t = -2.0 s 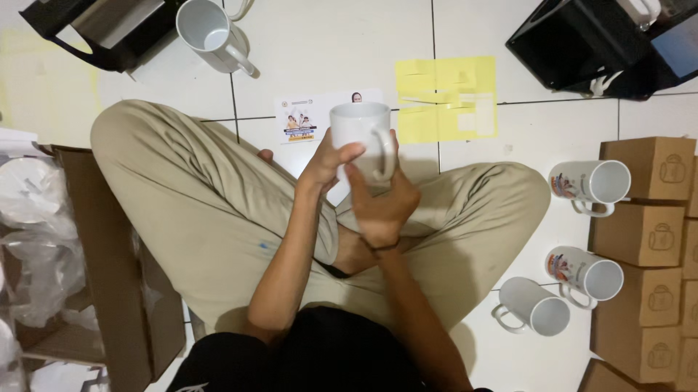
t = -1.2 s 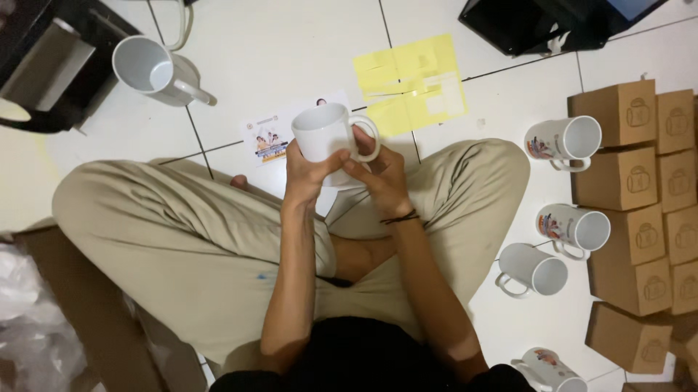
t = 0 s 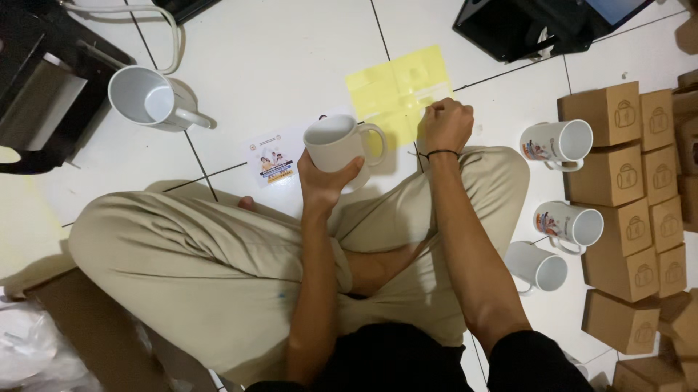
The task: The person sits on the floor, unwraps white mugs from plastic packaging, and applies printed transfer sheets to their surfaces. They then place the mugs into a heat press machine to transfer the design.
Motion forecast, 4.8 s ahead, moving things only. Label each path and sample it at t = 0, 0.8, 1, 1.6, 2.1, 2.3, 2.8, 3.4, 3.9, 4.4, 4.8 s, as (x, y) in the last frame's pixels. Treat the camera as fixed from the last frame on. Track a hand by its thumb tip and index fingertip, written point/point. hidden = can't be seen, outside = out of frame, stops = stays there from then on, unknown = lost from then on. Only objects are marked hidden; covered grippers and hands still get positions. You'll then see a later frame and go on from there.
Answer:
right hand: (430, 117)/(435, 115) (366, 174)/(384, 149) (362, 172)/(378, 145) (361, 162)/(385, 138) (348, 168)/(381, 135) (355, 166)/(382, 136) (388, 152)/(388, 124) (414, 131)/(440, 117) (421, 122)/(440, 116) (420, 127)/(436, 121) (421, 132)/(424, 132)

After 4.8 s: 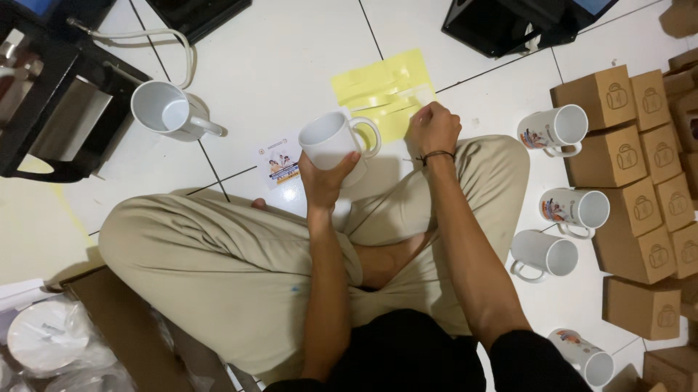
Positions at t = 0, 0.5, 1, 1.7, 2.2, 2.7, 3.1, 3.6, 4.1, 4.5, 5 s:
white mug with taped transfer sheet: (329, 143) (327, 164) (298, 332) (313, 339) (313, 330) (332, 286) (432, 224) (406, 207) (246, 74) (243, 70) (252, 63)
left hand: (362, 158)/(332, 137) (347, 192)/(331, 162) (293, 352)/(323, 286) outside/(349, 293) outside/(351, 299) (353, 350)/(348, 247) (442, 288)/(438, 191) (420, 265)/(417, 159) (205, 142)/(177, 120) (167, 162)/(144, 151) outside
right hand: (419, 127)/(421, 127) (426, 154)/(430, 147) (380, 330)/(381, 319) (362, 303)/(371, 296) (371, 362)/(373, 290) (412, 298)/(404, 213) (471, 223)/(480, 224) (447, 197)/(453, 218) (264, 76)/(283, 91) (254, 81)/(268, 89) (54, 347)/(32, 356)

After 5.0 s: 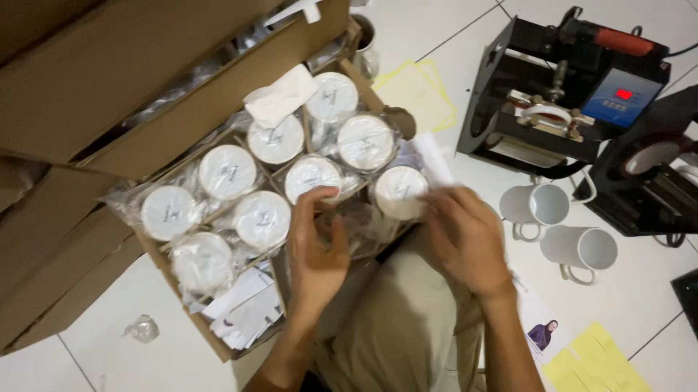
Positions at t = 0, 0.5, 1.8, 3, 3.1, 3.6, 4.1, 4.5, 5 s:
plain white mug: (400, 193) (389, 187) (461, 357) outside outside (495, 388) outside outside outside
clear plastic bag: (400, 200) (382, 193) (477, 368) outside outside outside outside (444, 199) (396, 271)
left hand: (334, 226)/(337, 196) (361, 238)/(342, 212) outside/(434, 298) outside outside (387, 344)/(405, 322) (460, 380)/(465, 391) (399, 218)/(422, 188) (426, 234)/(462, 161)
right hand: (428, 217)/(420, 205) (385, 235)/(375, 219) outside outside outside outside outside outside outside

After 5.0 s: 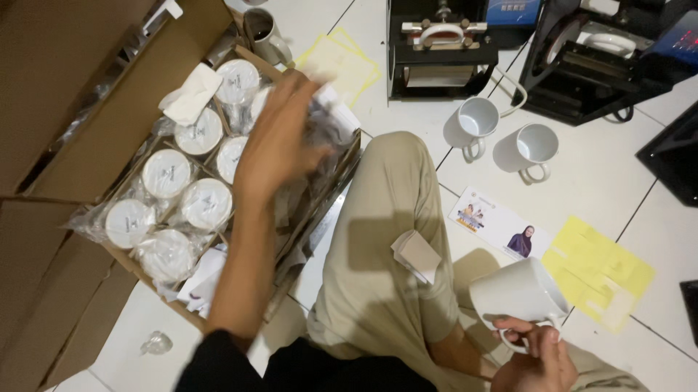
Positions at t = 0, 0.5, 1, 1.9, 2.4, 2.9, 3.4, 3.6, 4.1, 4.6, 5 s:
plain white mug: (519, 296) (517, 307) (508, 312) (522, 327) (532, 319) (570, 311) (568, 310) (565, 310) (560, 313) (554, 311) (596, 313)
printed transfer sheet: (496, 229) (496, 229) (496, 229) (496, 229) (496, 229) (496, 229) (507, 231) (508, 234) (512, 237) (518, 233) (536, 297)
crumpled white paper: (338, 111) (332, 134) (324, 143) (328, 138) (314, 141) stops
left hand: (334, 161)/(334, 84) (311, 157)/(311, 161) (311, 172)/(315, 171) (321, 155)/(324, 139) (372, 146)/(362, 133) (491, 257)/(523, 219) (498, 248)/(524, 221) (507, 246)/(526, 226) (498, 260)/(530, 231) (516, 244)/(525, 233) (566, 291)/(585, 289)
right hand: (551, 335)/(532, 365) (549, 341)/(523, 354) (539, 347)/(518, 371) (549, 357)/(514, 363) (542, 354)/(505, 355) (564, 341)/(535, 348) (566, 335)/(532, 344) (559, 333)/(526, 343) (555, 334)/(521, 342) (547, 331)/(519, 342) (588, 345)/(574, 353)

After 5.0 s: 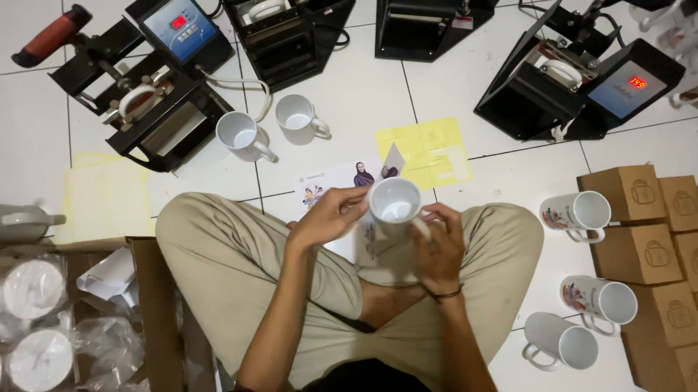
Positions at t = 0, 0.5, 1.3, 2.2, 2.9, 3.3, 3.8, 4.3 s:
plain white mug: (395, 207) (398, 196) (376, 192) (365, 203) (395, 196) stops
printed transfer sheet: (376, 223) (395, 217) (371, 202) (360, 218) (390, 220) (373, 208) (385, 214) (385, 214)
black mug heat press with lever: (284, 38) (284, 38) (284, 38) (284, 38) (284, 38) (284, 38) (284, 38) outside
left hand: (369, 209)/(384, 193) (388, 213)/(383, 172) (385, 216)/(377, 190) (369, 214)/(367, 189) (405, 225)/(390, 185) (358, 191)/(359, 164) (276, 85)/(255, 31) (263, 78)/(250, 27)
right hand: (415, 230)/(421, 240) (432, 207)/(418, 220) (405, 207)/(428, 189) (379, 236)/(394, 208) (384, 221)/(405, 183) (382, 222)/(407, 187) outside outside

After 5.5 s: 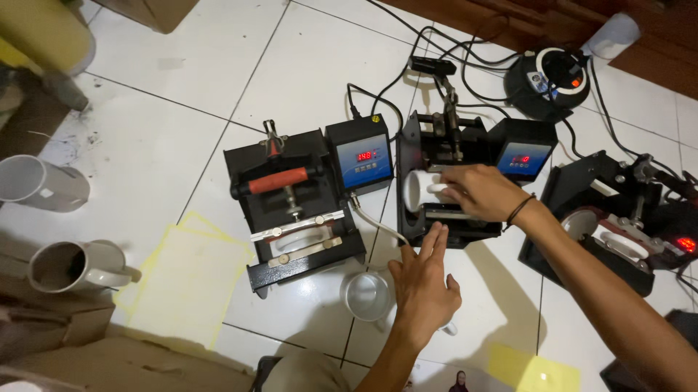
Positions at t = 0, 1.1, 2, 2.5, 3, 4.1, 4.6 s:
white mug with taped transfer sheet: (431, 301) (431, 301) (431, 301) (431, 301) (431, 301) (490, 184) (486, 185)
white mug wrapped in paper: (428, 191) outside outside outside hidden hidden hidden
left hand: (447, 284)/(444, 233) outside outside outside (426, 262)/(444, 244) (421, 246)/(430, 221) (423, 245)/(430, 219)
right hand: (449, 196)/(452, 198) outside outside outside (446, 340)/(454, 311) (508, 192)/(507, 191) (501, 189)/(500, 190)

